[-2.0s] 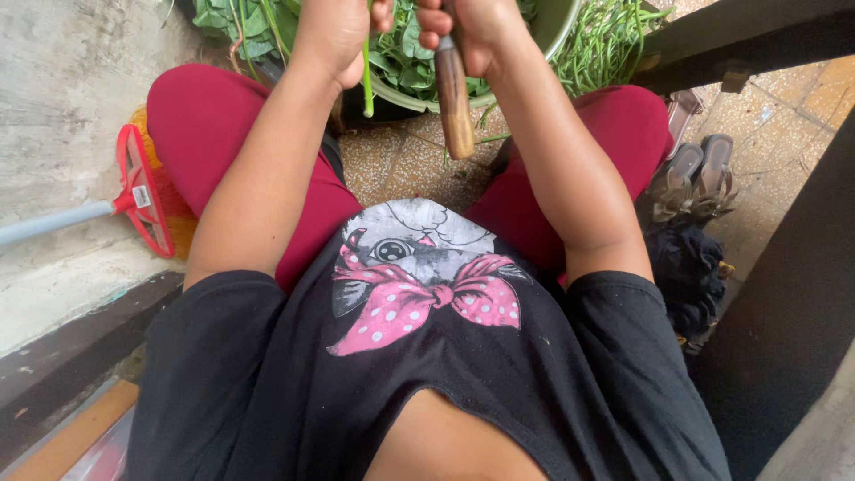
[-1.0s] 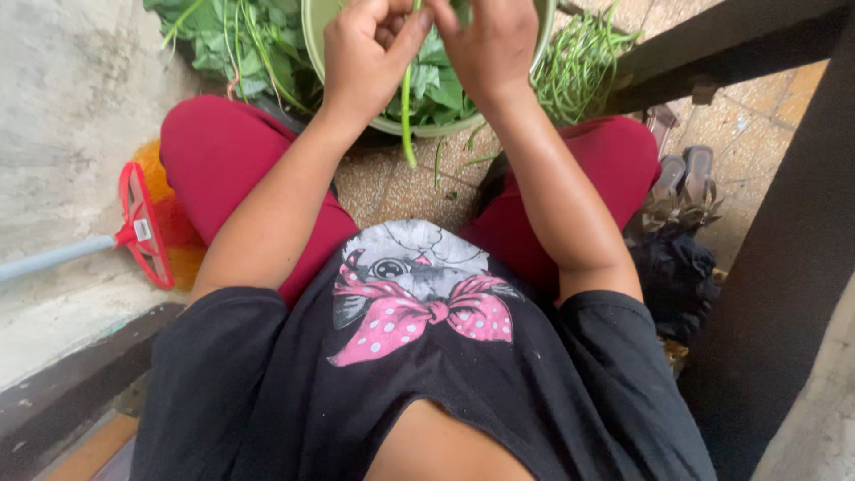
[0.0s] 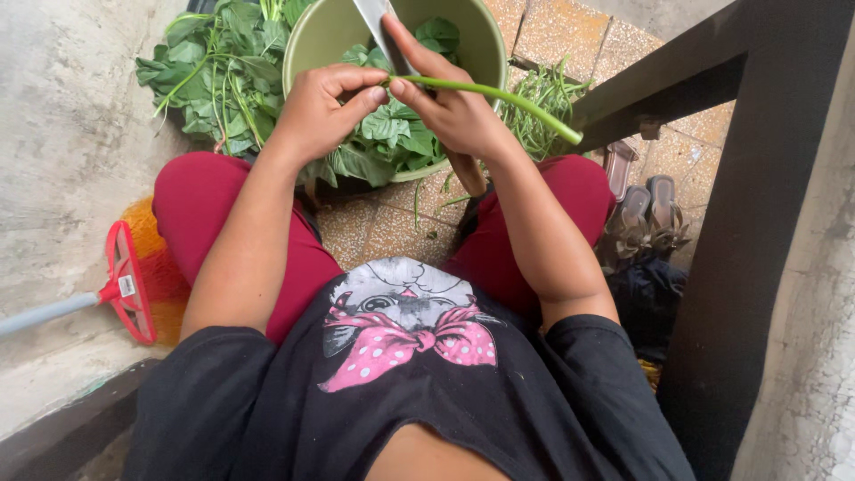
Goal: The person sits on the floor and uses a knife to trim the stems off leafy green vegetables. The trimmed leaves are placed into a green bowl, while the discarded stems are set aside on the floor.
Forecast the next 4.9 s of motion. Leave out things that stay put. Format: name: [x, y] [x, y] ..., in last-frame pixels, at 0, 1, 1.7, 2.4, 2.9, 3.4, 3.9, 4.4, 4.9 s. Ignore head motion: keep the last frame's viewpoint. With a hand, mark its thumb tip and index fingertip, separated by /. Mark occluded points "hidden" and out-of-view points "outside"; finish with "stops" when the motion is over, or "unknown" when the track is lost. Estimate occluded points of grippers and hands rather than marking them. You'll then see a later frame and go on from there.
knife with wooden handle: [405, 69] [407, 51] [456, 75] [580, 104] [726, 155] [597, 100] [434, 80] [423, 77] [397, 84]
leafy green stalk: [387, 100] [366, 114] [420, 115] [406, 80] [334, 77] [413, 132] [409, 146] [390, 171] [397, 154]
thick bare green stem: [494, 96] [445, 138] [501, 166] [547, 166] [702, 176] hidden hidden hidden hidden
left hand: [379, 93]/[384, 77] [373, 81]/[388, 75] [365, 53]/[374, 42] [324, 19]/[324, 20] outside/[281, 4] [412, 101]/[416, 74] [413, 124]/[419, 102] [398, 131]/[409, 127] [377, 100]/[391, 96]
right hand: [392, 87]/[393, 17] [388, 97]/[392, 37] [442, 120]/[457, 62] [509, 164]/[600, 109] [690, 156]/outside [542, 94]/[607, 34] [418, 108]/[425, 35] [417, 102]/[412, 46] [403, 125]/[391, 73]

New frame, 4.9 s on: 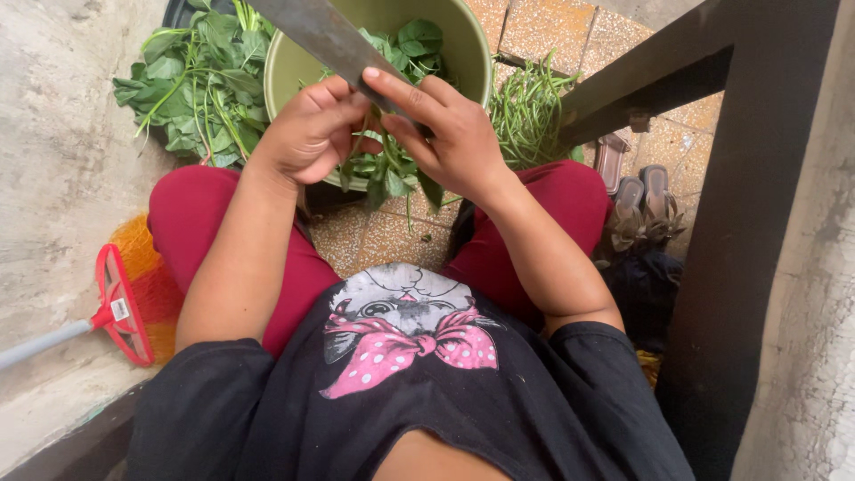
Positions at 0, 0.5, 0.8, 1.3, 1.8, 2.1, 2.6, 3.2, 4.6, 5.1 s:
knife with wooden handle: [378, 83] [333, 139] [427, 127] [644, 42] [539, 71] [423, 84] [410, 89] [360, 138] [571, 81] [390, 94]
leafy green stalk: [383, 154] [355, 112] [304, 86] [332, 96] [369, 137] [379, 156] [365, 182] [355, 106] [366, 88] [287, 42]
left hand: [360, 101]/[374, 96] [319, 59]/[333, 58] [238, 28]/[250, 24] [280, 31]/[281, 25] [380, 71]/[381, 54] [393, 105]/[397, 93] [381, 128]/[393, 122] [331, 66]/[337, 62] [275, 22]/[265, 25] [189, 12]/[175, 32]
right hand: [388, 125]/[371, 73] [364, 179]/[336, 146] [442, 183]/[449, 138] [606, 31]/outside [502, 75]/[532, 25] [402, 100]/[408, 36] [397, 107]/[390, 56] [386, 176]/[363, 135] [536, 89]/[575, 44] [383, 64]/[369, 32]

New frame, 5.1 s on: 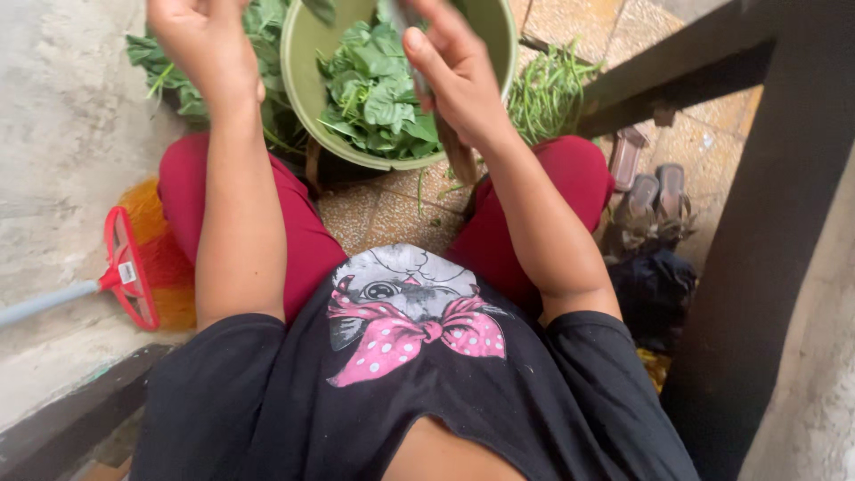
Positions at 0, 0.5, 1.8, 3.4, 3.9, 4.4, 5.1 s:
knife with wooden handle: [425, 73] [385, 100] hidden outside [442, 9] [421, 35] [428, 42]
leafy green stalk: [318, 8] [378, 13] hidden hidden hidden hidden hidden
left hand: outside [338, 25]/[335, 20] unknown
right hand: [422, 41]/[410, 5] [395, 20]/[353, 23] [464, 58]/[486, 31] outside outside [419, 10]/outside outside

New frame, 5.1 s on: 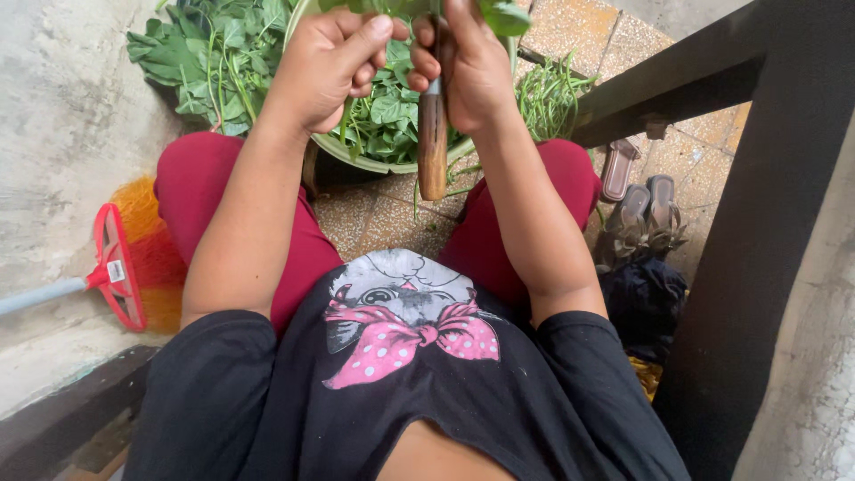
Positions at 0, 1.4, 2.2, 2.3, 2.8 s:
knife with wooden handle: [434, 73] [406, 81] [435, 74] [439, 71] [449, 61]
leafy green stalk: [414, 11] [363, 20] [381, 18] [387, 22] [401, 18]
left hand: [383, 23]/[399, 35] [358, 3]/[366, 25] [362, 38]/[374, 50] [357, 38]/[369, 52] [353, 52]/[363, 61]
right hand: outside/[439, 2] [429, 4]/[388, 7] [456, 0]/[439, 25] [453, 3]/[441, 27] outside/[455, 22]

